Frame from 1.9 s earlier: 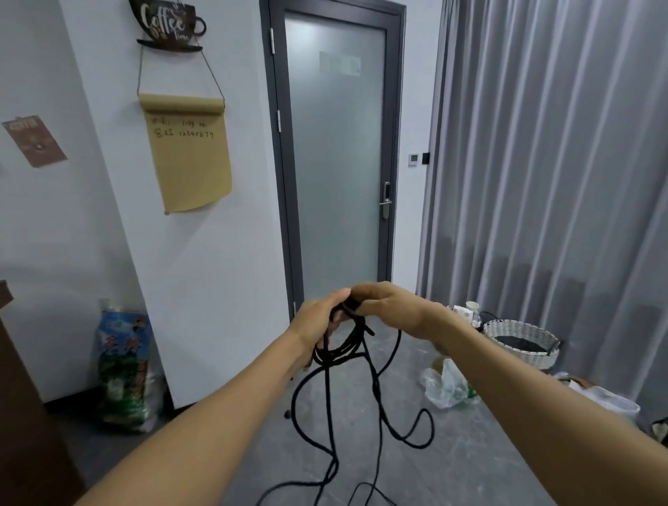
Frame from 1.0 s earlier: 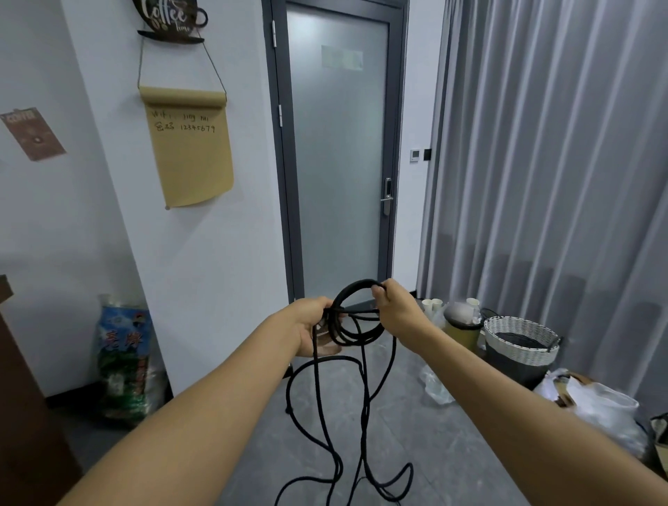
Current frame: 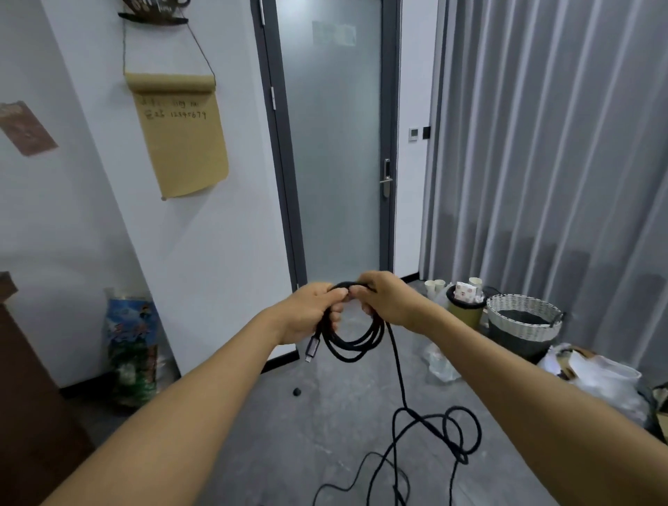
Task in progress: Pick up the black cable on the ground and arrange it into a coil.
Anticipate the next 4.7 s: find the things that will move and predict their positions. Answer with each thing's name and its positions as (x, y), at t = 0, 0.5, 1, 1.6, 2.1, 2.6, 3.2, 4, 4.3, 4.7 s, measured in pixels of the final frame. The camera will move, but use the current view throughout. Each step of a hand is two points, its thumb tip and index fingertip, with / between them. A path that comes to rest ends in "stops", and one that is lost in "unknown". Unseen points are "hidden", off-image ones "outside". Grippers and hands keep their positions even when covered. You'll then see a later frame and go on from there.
long black cable: (353, 339) (336, 320) (332, 311) (318, 318) (253, 297) (259, 312) (215, 333) (219, 323) (218, 326) (238, 323)
left hand: (347, 290)/(349, 301) (329, 252)/(323, 275) (319, 254)/(312, 287) (295, 251)/(291, 278) (211, 249)/(221, 274) (255, 245)/(257, 279) (246, 292)/(227, 308) (236, 283)/(207, 302) (237, 285)/(205, 301) (253, 299)/(225, 313)
right hand: (350, 287)/(353, 300) (345, 275)/(343, 286) (334, 270)/(333, 281) (320, 288)/(329, 306) (378, 299)/(379, 306) (273, 298)/(276, 302) (241, 304)/(247, 305) (304, 299)/(308, 300) (313, 288)/(307, 297) (267, 292)/(255, 286)

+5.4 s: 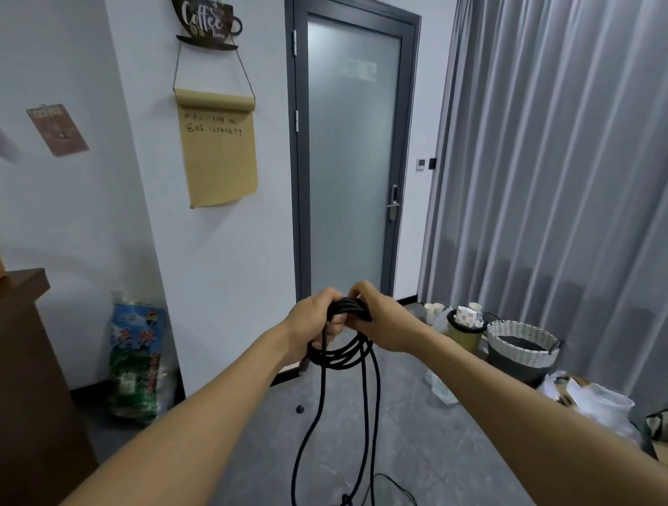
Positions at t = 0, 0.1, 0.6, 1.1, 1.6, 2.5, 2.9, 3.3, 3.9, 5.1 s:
long black cable: (342, 349) (343, 350) (382, 317) (392, 347) (381, 333) (322, 293) (304, 303) (334, 274) (318, 279) (352, 311)
left hand: (340, 296)/(334, 320) (339, 296)/(335, 319) (316, 299)/(325, 313) (406, 299)/(393, 290) (381, 274)/(375, 291) (302, 252)/(301, 264) (282, 272)/(284, 283) (307, 237)/(307, 250) (288, 241)/(290, 254) (341, 263)/(344, 288)
right hand: (342, 317)/(351, 307) (348, 310)/(349, 311) (410, 285)/(397, 291) (402, 300)/(395, 301) (383, 290)/(390, 304) (378, 312)/(393, 338) (426, 265)/(427, 286) (405, 309)/(395, 297) (369, 324)/(378, 345) (339, 266)/(344, 285)

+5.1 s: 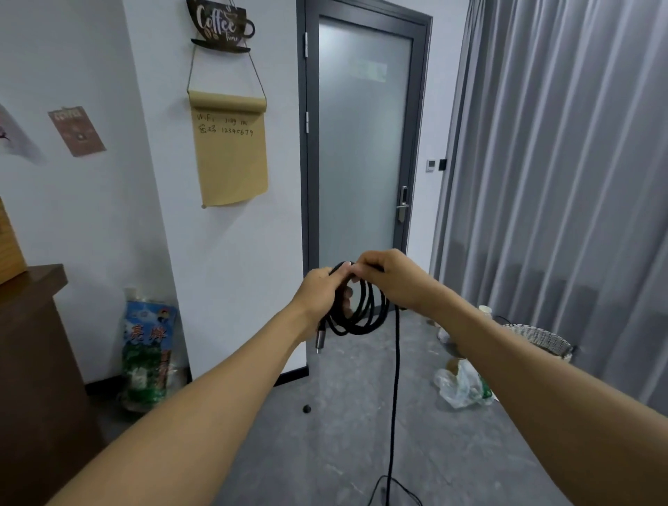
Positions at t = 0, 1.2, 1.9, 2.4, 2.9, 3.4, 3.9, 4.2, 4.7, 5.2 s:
long black cable: (361, 308) (272, 282) (344, 314) (248, 302) (309, 300) (357, 309) (297, 306) (269, 305) (302, 279) (349, 340)
left hand: (350, 260)/(353, 285) (262, 248)/(261, 268) (357, 264)/(348, 291) (251, 264)/(239, 276) (308, 255)/(310, 277) (340, 259)/(344, 284) (290, 270)/(274, 277) (258, 275)/(246, 277) (318, 262)/(307, 288) (366, 288)/(358, 314)
right hand: (349, 263)/(353, 281) (378, 283)/(374, 289) (347, 276)/(365, 281) (404, 289)/(401, 290) (336, 299)/(332, 300) (338, 266)/(347, 271) (382, 286)/(387, 300) (395, 295)/(398, 303) (337, 312)/(336, 318) (352, 298)/(358, 307)

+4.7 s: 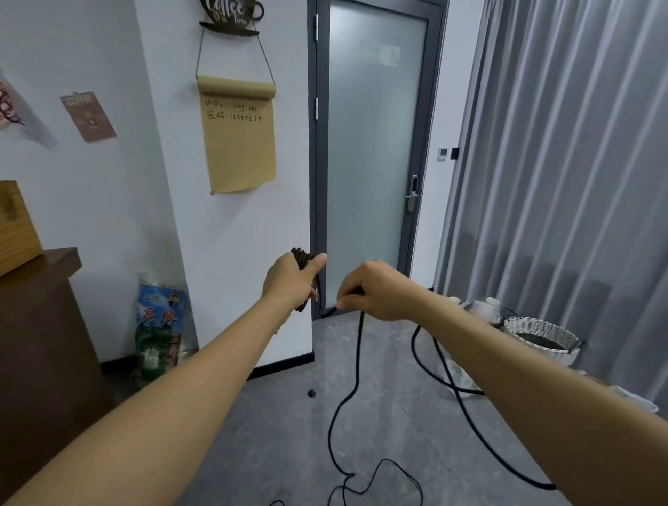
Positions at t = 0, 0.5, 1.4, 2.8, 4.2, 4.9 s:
long black cable: (305, 266) (349, 328) (301, 303) (299, 269) (367, 304) (314, 314)
left hand: (320, 250)/(309, 276) (367, 276)/(358, 302) (313, 259)/(301, 274) (309, 262)/(304, 276) (367, 262)/(361, 278) (322, 279)/(314, 287)
right hand: (338, 299)/(337, 306) (353, 286)/(359, 296) (393, 313)/(402, 321) (339, 284)/(335, 289) (371, 240)/(378, 267) (410, 248)/(406, 268)

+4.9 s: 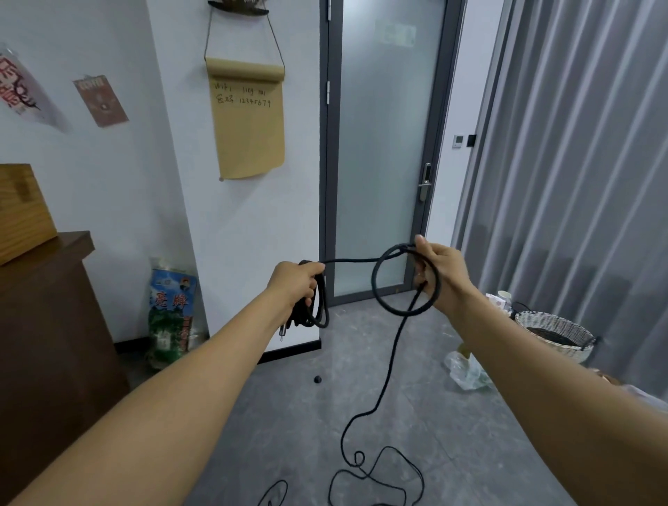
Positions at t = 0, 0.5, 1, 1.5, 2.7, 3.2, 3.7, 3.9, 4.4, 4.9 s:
long black cable: (313, 303) (338, 286) (335, 292) (323, 303) (346, 277) (282, 272) (287, 256) (322, 292) (376, 298) (361, 295)
left hand: (323, 267)/(314, 275) (332, 247)/(325, 256) (316, 264)/(318, 269) (319, 270)/(319, 279) (342, 236)/(334, 248) (268, 244)/(267, 248) (288, 241)/(287, 253) (325, 261)/(324, 275) (361, 259)/(360, 277) (353, 257)/(341, 273)
right hand: (414, 237)/(409, 258) (409, 306)/(391, 300) (369, 323)/(361, 313) (401, 263)/(407, 276) (370, 298)/(373, 284) (401, 308)/(406, 322) (365, 329)/(375, 340) (341, 271)/(354, 287) (379, 227)/(382, 243) (383, 248)/(383, 271)

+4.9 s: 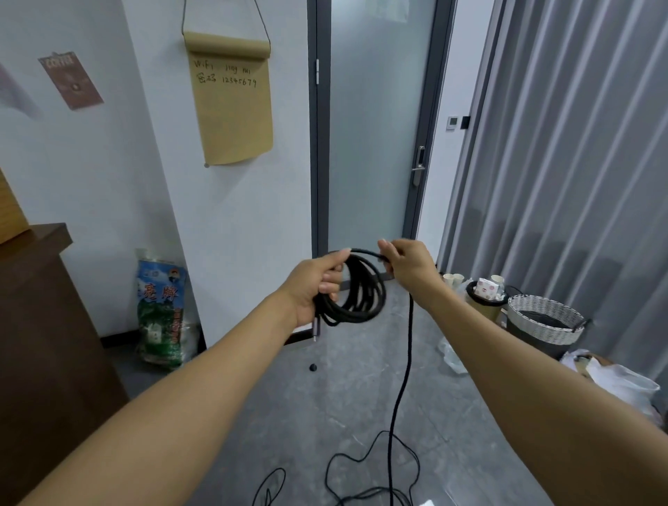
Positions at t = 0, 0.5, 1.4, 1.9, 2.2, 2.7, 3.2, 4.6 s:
long black cable: (357, 290) (276, 270) (364, 310) (269, 304) (296, 280) (363, 322) (381, 323) (390, 321)
left hand: (348, 249)/(335, 267) (262, 238)/(261, 254) (362, 252)/(353, 289) (272, 263)/(260, 282) (293, 250)/(279, 269) (369, 269)/(356, 303) (390, 284)/(379, 301) (376, 266)/(378, 295)
right hand: (380, 238)/(380, 263) (389, 278)/(391, 286) (368, 266)/(394, 279) (443, 295)/(445, 302) (394, 296)/(390, 302) (366, 292)/(358, 291) (388, 273)/(399, 287) (370, 292)/(384, 281)

